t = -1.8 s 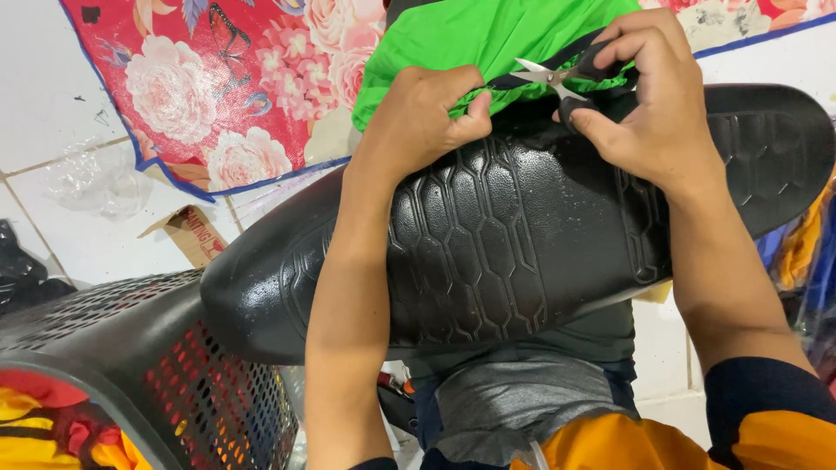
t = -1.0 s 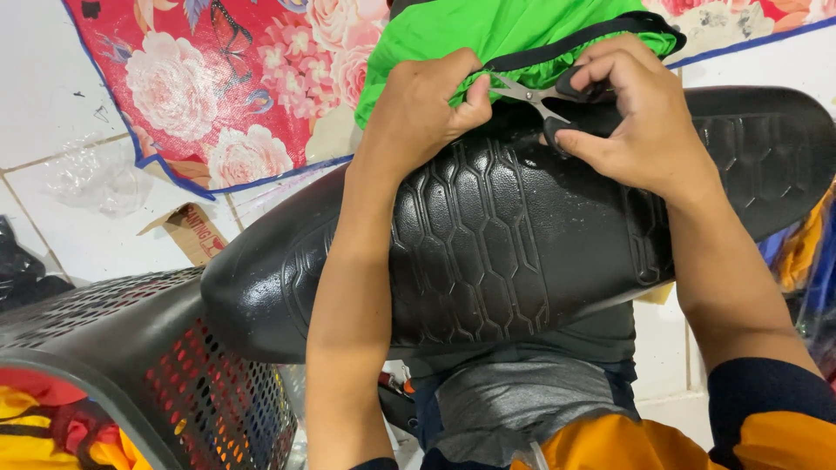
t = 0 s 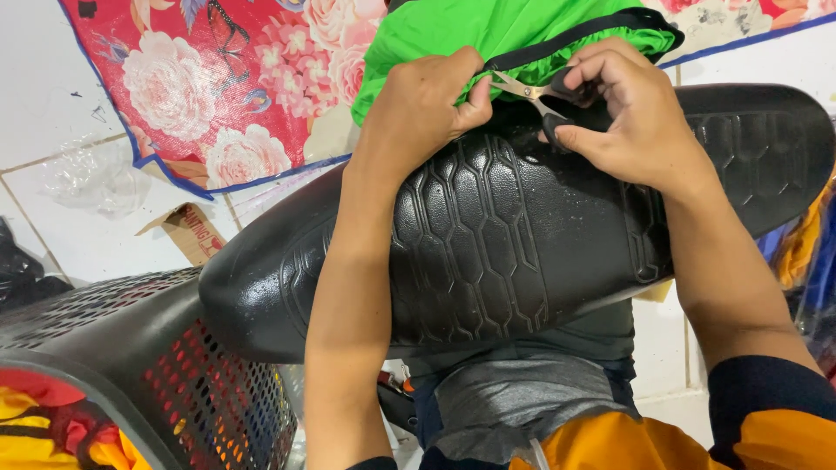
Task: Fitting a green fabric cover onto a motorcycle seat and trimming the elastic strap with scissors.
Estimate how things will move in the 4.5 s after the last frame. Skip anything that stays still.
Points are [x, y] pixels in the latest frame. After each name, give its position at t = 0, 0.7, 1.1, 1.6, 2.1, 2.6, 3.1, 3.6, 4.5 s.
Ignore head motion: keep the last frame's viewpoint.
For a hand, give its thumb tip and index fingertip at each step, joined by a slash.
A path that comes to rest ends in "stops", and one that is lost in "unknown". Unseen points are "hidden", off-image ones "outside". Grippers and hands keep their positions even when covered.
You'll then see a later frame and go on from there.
left hand: [478, 80]/[467, 75] [481, 71]/[466, 75] [475, 68]/[465, 80] [475, 67]/[467, 71] [477, 74]/[468, 74] [473, 70]/[466, 71] [477, 75]/[470, 78] [476, 78]/[467, 87] [481, 85]/[468, 93]
right hand: [558, 134]/[573, 92] [553, 135]/[566, 100] [559, 126]/[578, 97] [558, 120]/[582, 97] [570, 116]/[597, 78] [562, 121]/[584, 82] [566, 122]/[584, 90] [578, 117]/[597, 83] [581, 108]/[602, 81]

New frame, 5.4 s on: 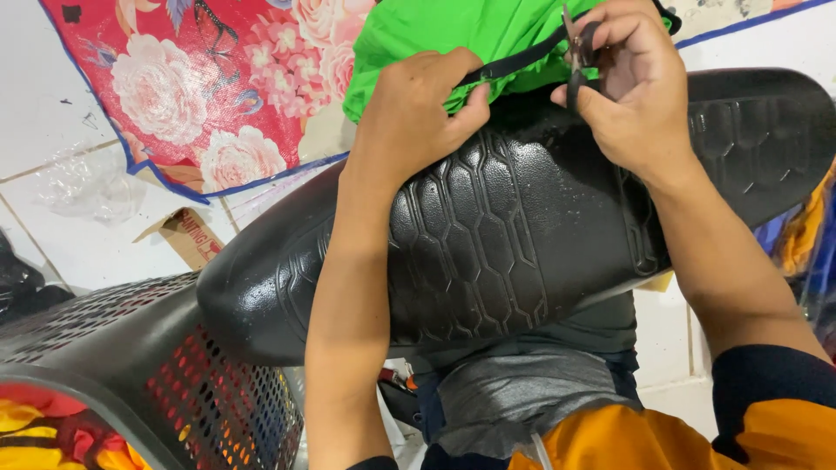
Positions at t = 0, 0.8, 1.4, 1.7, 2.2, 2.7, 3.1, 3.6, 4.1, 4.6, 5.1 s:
black-handled scissors: [576, 55] [553, 62] [561, 61] [564, 61] [577, 52] [591, 37] [590, 36] [535, 73] [526, 75] stops
green fabric cover with black elastic strap: [490, 37] [509, 41] [505, 47] [501, 34] [508, 45] [495, 37] [482, 30] [480, 27] stops
left hand: [480, 89]/[473, 78] [492, 55]/[492, 54] [468, 59]/[469, 31] [510, 89]/[509, 73] [485, 68]/[487, 47] [508, 91]/[502, 75] [485, 80]/[483, 63] [468, 60]/[463, 41] [465, 64]/[456, 58] [465, 61]/[457, 55] [466, 56]/[453, 54]
right hand: [561, 95]/[593, 50] [562, 100]/[575, 55] [568, 94]/[581, 52] [569, 93]/[581, 51] [570, 93]/[583, 43] [576, 76]/[594, 31] [563, 80]/[600, 38] [557, 103]/[583, 58] [547, 107]/[572, 67] [546, 106]/[569, 71] [544, 96]/[572, 70]

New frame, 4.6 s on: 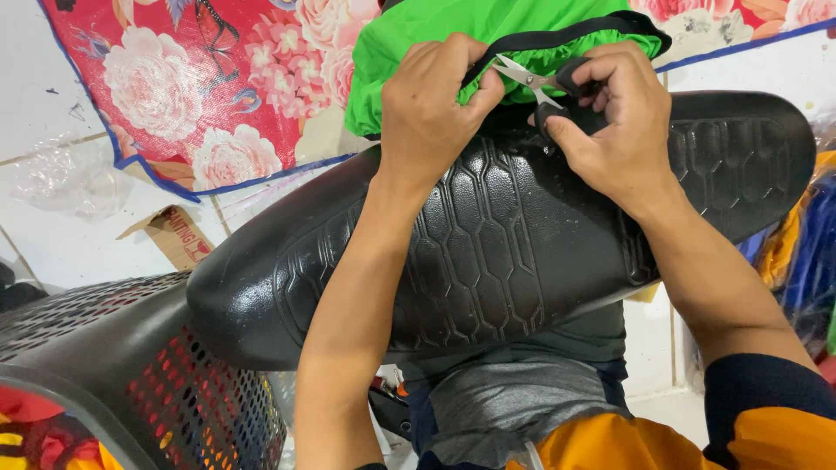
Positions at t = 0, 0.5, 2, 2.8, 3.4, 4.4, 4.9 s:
black-handled scissors: [538, 84] [539, 79] [541, 81] [610, 50] [599, 57] [634, 57] [479, 254]
green fabric cover with black elastic strap: [496, 33] [496, 31] [500, 29] [512, 32] [523, 35] [508, 36] [522, 32]
left hand: [483, 66]/[478, 59] [484, 61]/[474, 57] [484, 48]/[482, 48] [501, 74]/[501, 49] [499, 58]/[500, 49] [530, 108]/[540, 81] [454, 66]/[464, 46]
right hand: [554, 114]/[580, 81] [552, 105]/[583, 81] [553, 114]/[577, 93] [560, 94]/[613, 49] [572, 90]/[599, 52] [615, 92]/[611, 57] [521, 258]/[503, 229]

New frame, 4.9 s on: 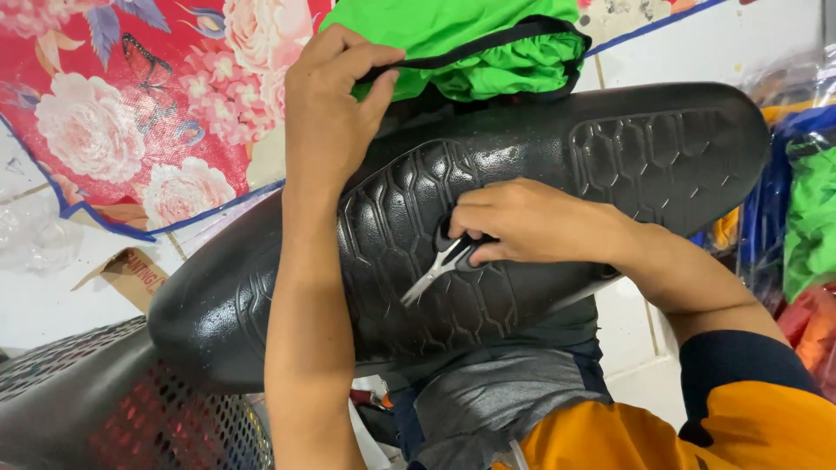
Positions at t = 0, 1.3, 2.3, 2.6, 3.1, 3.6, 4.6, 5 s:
green fabric cover with black elastic strap: [455, 42] [465, 50] [457, 53] [434, 43] [418, 51] [410, 55] [426, 60] [420, 47]
left hand: [393, 80]/[398, 60] [362, 48]/[362, 28] [400, 65]/[391, 17] [468, 88]/[470, 63] [510, 102]/[512, 83] [494, 88]/[494, 84] [191, 24]/outside [483, 109]/[481, 69]
right hand: [484, 262]/[462, 236] [599, 31]/[595, 17] [558, 76]/[569, 86] [571, 63]/[556, 53] [569, 67]/[552, 55] [554, 76]/[547, 70] [536, 99]/[541, 71] [526, 110]/[537, 91]

